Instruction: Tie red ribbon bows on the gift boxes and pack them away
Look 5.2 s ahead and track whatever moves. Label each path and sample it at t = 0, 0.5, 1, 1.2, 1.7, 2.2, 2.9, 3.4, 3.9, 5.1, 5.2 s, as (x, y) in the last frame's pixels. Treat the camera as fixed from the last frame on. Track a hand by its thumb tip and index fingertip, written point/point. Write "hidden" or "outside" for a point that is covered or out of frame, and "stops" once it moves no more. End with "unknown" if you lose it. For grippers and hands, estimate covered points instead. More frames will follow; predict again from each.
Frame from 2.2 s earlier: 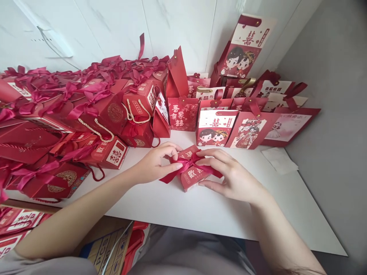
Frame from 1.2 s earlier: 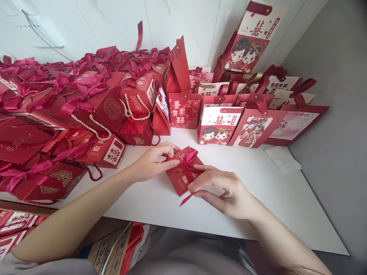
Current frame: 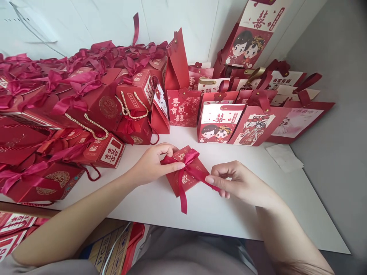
small red gift box with satin ribbon bow: (185, 170) (187, 172) (189, 174) (190, 166) (184, 168) (184, 168) (189, 168) (190, 166) (193, 170) (197, 170) (198, 171)
left hand: (185, 165)/(164, 161) (185, 168)/(168, 166) (181, 164)/(171, 171) (179, 161)/(169, 167) (183, 163)/(159, 165) (180, 156)/(170, 161) (199, 150)/(188, 148) (181, 165)/(176, 164) (190, 173)/(184, 169) (193, 179)/(191, 199) (198, 177)/(194, 195)
right hand: (204, 178)/(218, 193) (214, 177)/(219, 191) (200, 151)/(204, 158) (206, 153)/(210, 160) (202, 164)/(205, 161) (186, 204)/(185, 190) (217, 151)/(219, 161) (204, 167)/(207, 171) (208, 162)/(214, 178) (211, 160)/(220, 178) (212, 161)/(222, 179)

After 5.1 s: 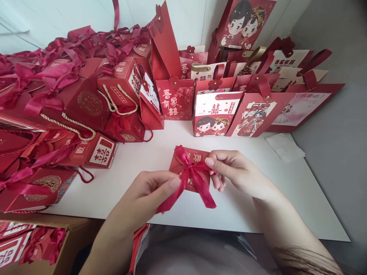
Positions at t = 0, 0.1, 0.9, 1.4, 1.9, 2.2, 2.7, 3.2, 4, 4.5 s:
left hand: (184, 181)/(184, 201) (190, 178)/(188, 196) (187, 162)/(182, 173) (182, 162)/(180, 171) (188, 167)/(177, 178) (190, 173)/(180, 179) (188, 171)/(180, 178) (188, 167)/(179, 181) (176, 157)/(173, 161) (198, 160)/(195, 162)
right hand: (205, 158)/(215, 177) (205, 160)/(217, 178) (203, 163)/(214, 179) (202, 160)/(211, 177) (205, 155)/(215, 170) (205, 152)/(215, 166) (206, 150)/(216, 164) (207, 149)/(218, 164) (219, 139)/(217, 147) (206, 150)/(215, 161)

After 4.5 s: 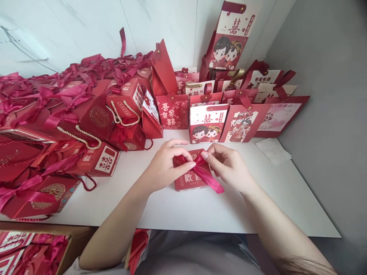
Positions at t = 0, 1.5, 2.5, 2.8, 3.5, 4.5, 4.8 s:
left hand: (194, 163)/(192, 165) (178, 158)/(181, 150) (184, 159)/(180, 168) (184, 152)/(182, 167) (181, 151)/(181, 166) (178, 149)/(183, 165) (178, 149)/(183, 166)
right hand: (200, 154)/(209, 164) (203, 162)/(211, 161) (195, 172)/(198, 169) (200, 166)/(197, 168) (203, 171)/(200, 168) (210, 167)/(211, 170) (202, 170)/(204, 166)

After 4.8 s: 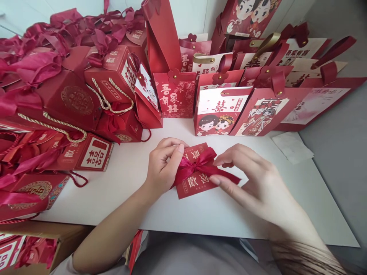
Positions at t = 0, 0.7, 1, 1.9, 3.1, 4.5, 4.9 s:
left hand: (182, 146)/(187, 166) (183, 147)/(187, 167) (183, 147)/(187, 167) (181, 147)/(185, 166) (193, 162)/(191, 163) (180, 147)/(173, 151) (171, 144)/(173, 149)
right hand: (212, 174)/(215, 169) (210, 165)/(214, 174) (210, 166)/(215, 175) (218, 171)/(219, 172) (218, 170)/(220, 166) (211, 153)/(216, 162) (213, 153)/(216, 160)

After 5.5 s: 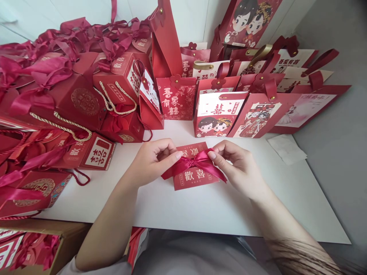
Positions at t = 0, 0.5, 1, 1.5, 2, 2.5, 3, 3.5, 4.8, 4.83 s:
left hand: (181, 154)/(171, 162) (181, 151)/(173, 153) (180, 154)/(163, 168) (179, 154)/(166, 168) (179, 155)/(168, 169) (179, 154)/(163, 166) (177, 167)/(162, 176) (178, 179)/(175, 198) (196, 159)/(191, 144) (198, 161)/(191, 142)
right hand: (209, 152)/(212, 159) (210, 150)/(217, 165) (211, 150)/(221, 168) (207, 155)/(221, 171) (209, 155)/(222, 171) (210, 153)/(223, 169) (221, 148)/(221, 150) (182, 207)/(180, 191) (186, 216)/(171, 216) (185, 216)/(171, 215)

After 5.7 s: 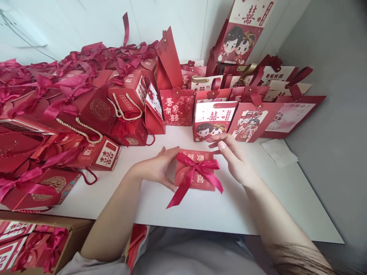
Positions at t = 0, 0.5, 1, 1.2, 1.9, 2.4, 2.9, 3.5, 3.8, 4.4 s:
small red gift box with satin ribbon bow: (195, 170) (198, 150) (200, 146) (202, 148) (202, 150) (206, 151) (194, 143) (194, 140) (190, 139) (188, 138)
left hand: (180, 192)/(191, 151) (188, 172)/(188, 136) (190, 166)/(186, 131) (192, 167)/(188, 130) (193, 168)/(190, 134) (193, 171)/(191, 134) (177, 152)/(183, 136) (176, 144)/(182, 137) (170, 141)/(181, 137) (165, 139)/(181, 140)
right hand: (217, 143)/(210, 143) (228, 129)/(206, 137) (227, 134)/(217, 149) (223, 139)/(224, 147) (214, 145)/(216, 129) (229, 133)/(218, 134) (208, 161)/(209, 127) (205, 154)/(203, 129) (206, 158)/(203, 130) (205, 160)/(206, 129)

